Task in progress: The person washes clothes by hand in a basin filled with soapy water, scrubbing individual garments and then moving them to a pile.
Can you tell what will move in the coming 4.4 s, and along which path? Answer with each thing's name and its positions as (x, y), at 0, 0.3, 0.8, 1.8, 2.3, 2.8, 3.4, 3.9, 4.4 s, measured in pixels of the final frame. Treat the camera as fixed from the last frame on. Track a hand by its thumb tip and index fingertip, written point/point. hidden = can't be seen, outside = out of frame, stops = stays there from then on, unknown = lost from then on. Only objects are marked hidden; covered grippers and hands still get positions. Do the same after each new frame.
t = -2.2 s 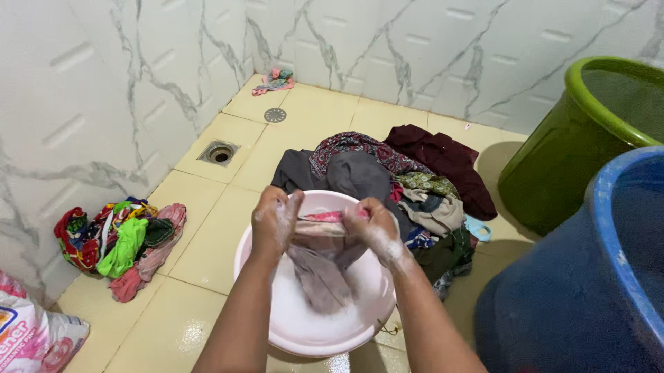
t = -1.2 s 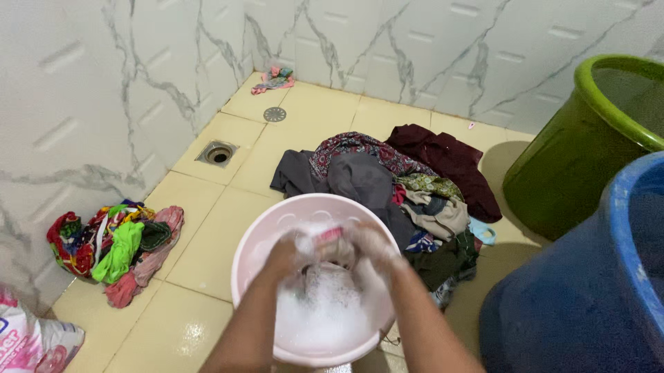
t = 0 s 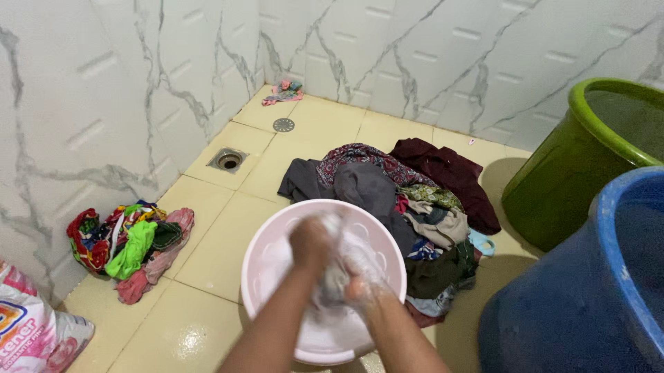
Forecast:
grey garment with pink trim: (334, 269) (335, 275) (334, 272) (333, 287) (332, 274) (332, 278) (331, 284) (340, 275) (333, 277)
left hand: (336, 227)/(327, 232) (383, 274)/(376, 275) (345, 251)/(333, 250) (361, 268)/(360, 268) (337, 254)/(335, 239) (335, 238)/(334, 230) (370, 259)/(373, 245) (342, 245)/(335, 230) (332, 259)/(346, 238)
right hand: (338, 240)/(327, 241) (361, 233)/(348, 231) (351, 225)/(346, 229) (354, 232)/(337, 234) (343, 230)/(339, 240) (377, 226)/(348, 233) (352, 234)/(337, 236) (351, 234)/(335, 238) (350, 231)/(350, 221)

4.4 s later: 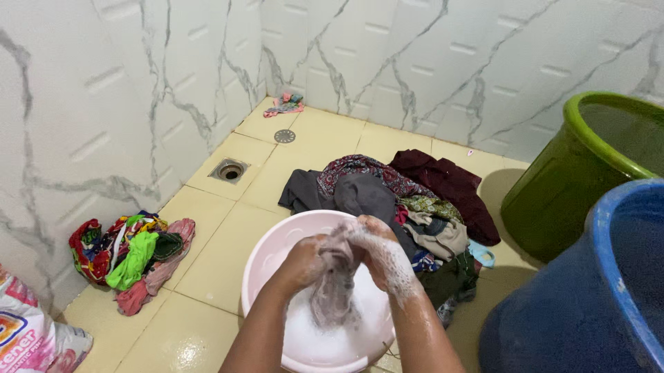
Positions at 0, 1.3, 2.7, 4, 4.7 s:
grey garment with pink trim: (334, 280) (324, 279) (350, 259) (330, 275) (344, 256)
left hand: (334, 262)/(347, 241) (324, 224)/(310, 224) (318, 271)/(327, 261) (360, 259)/(346, 243) (340, 235)/(336, 232)
right hand: (352, 235)/(352, 225) (336, 238)/(320, 239) (385, 215)/(371, 212) (354, 230)/(325, 238) (362, 217)/(351, 214)

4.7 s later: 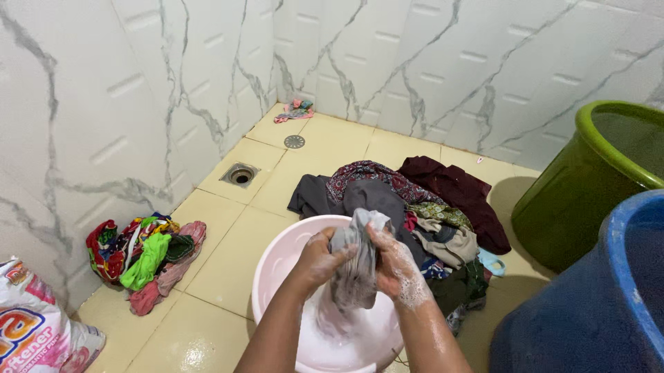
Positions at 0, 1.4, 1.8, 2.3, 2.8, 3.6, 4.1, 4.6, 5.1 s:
grey garment with pink trim: (355, 264) (340, 278) (352, 239) (341, 275) (338, 277) (329, 270) (335, 274) (337, 285) (342, 280)
left hand: (351, 243)/(347, 240) (328, 216)/(323, 220) (357, 304)/(347, 264) (335, 242)/(334, 234) (337, 230)/(329, 227) (372, 267)/(364, 257) (395, 284)/(385, 278) (392, 283)/(387, 283) (399, 295)/(394, 289)
right hand: (373, 226)/(362, 222) (361, 230)/(348, 233) (374, 215)/(370, 197) (363, 232)/(356, 235) (358, 236)/(340, 238) (368, 240)/(339, 242) (377, 238)/(350, 240) (382, 240)/(359, 241) (349, 261)/(359, 261)

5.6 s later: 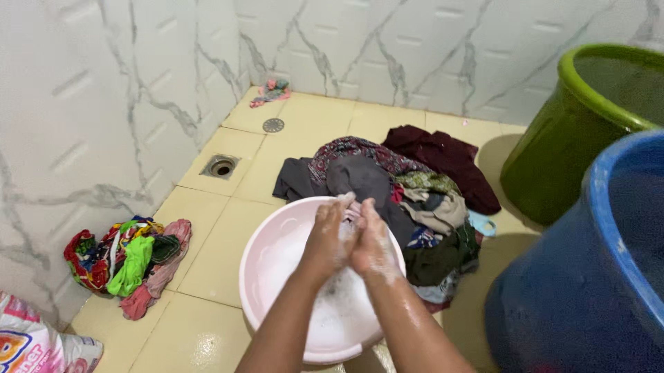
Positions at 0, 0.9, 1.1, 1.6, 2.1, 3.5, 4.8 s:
grey garment with pink trim: (350, 226) (351, 257) (332, 258) (336, 257) (339, 243) (336, 259) (326, 254)
left hand: (345, 225)/(341, 202) (358, 238)/(352, 234) (377, 254)/(371, 252) (375, 257)/(367, 259) (328, 226)/(322, 217) (396, 280)/(388, 276) (340, 226)/(327, 231)
right hand: (372, 199)/(347, 201) (351, 218)/(329, 232) (358, 214)/(339, 227) (359, 213)/(346, 228) (377, 191)/(357, 200) (367, 217)/(337, 222) (353, 215)/(323, 221)

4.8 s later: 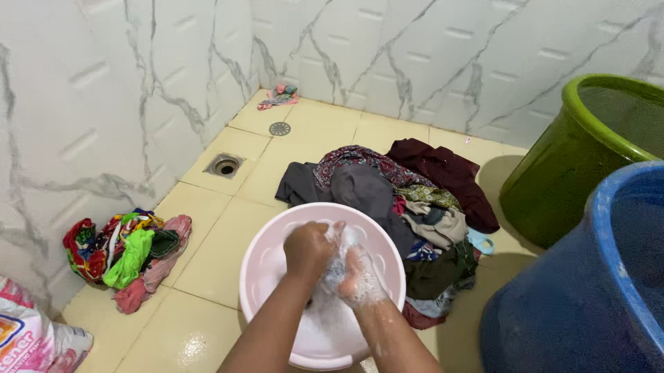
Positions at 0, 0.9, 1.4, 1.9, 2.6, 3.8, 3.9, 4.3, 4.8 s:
grey garment with pink trim: (334, 265) (345, 261) (332, 261) (335, 259) (343, 275) (338, 255) stops
left hand: (350, 238)/(336, 243) (349, 251)/(349, 243) (326, 250)/(323, 225) (319, 238)/(323, 225) (336, 235)/(337, 232) (321, 258)/(325, 242) (340, 264)/(340, 250) (342, 232)/(339, 232) (350, 230)/(341, 234)
right hand: (362, 229)/(332, 233) (358, 226)/(334, 231) (340, 247)/(339, 231) (349, 235)/(342, 234) (348, 230)/(336, 233) (372, 228)/(355, 226) (360, 234)/(343, 237) (356, 236)/(340, 241) (353, 230)/(335, 237)

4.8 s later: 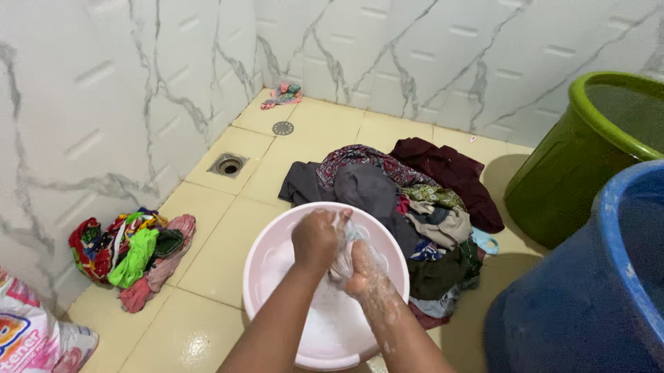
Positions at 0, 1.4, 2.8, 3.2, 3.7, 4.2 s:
grey garment with pink trim: (343, 255) (351, 246) (341, 266) (347, 255) (366, 259) (338, 267)
left hand: (351, 228)/(341, 232) (343, 236)/(333, 241) (373, 269)/(370, 268) (344, 237)/(336, 240) (400, 299)/(383, 291) (401, 282)/(383, 285)
right hand: (353, 227)/(336, 235) (378, 212)/(358, 224) (369, 229)/(348, 236) (376, 218)/(353, 227) (388, 235)/(354, 239) (374, 234)/(349, 238)

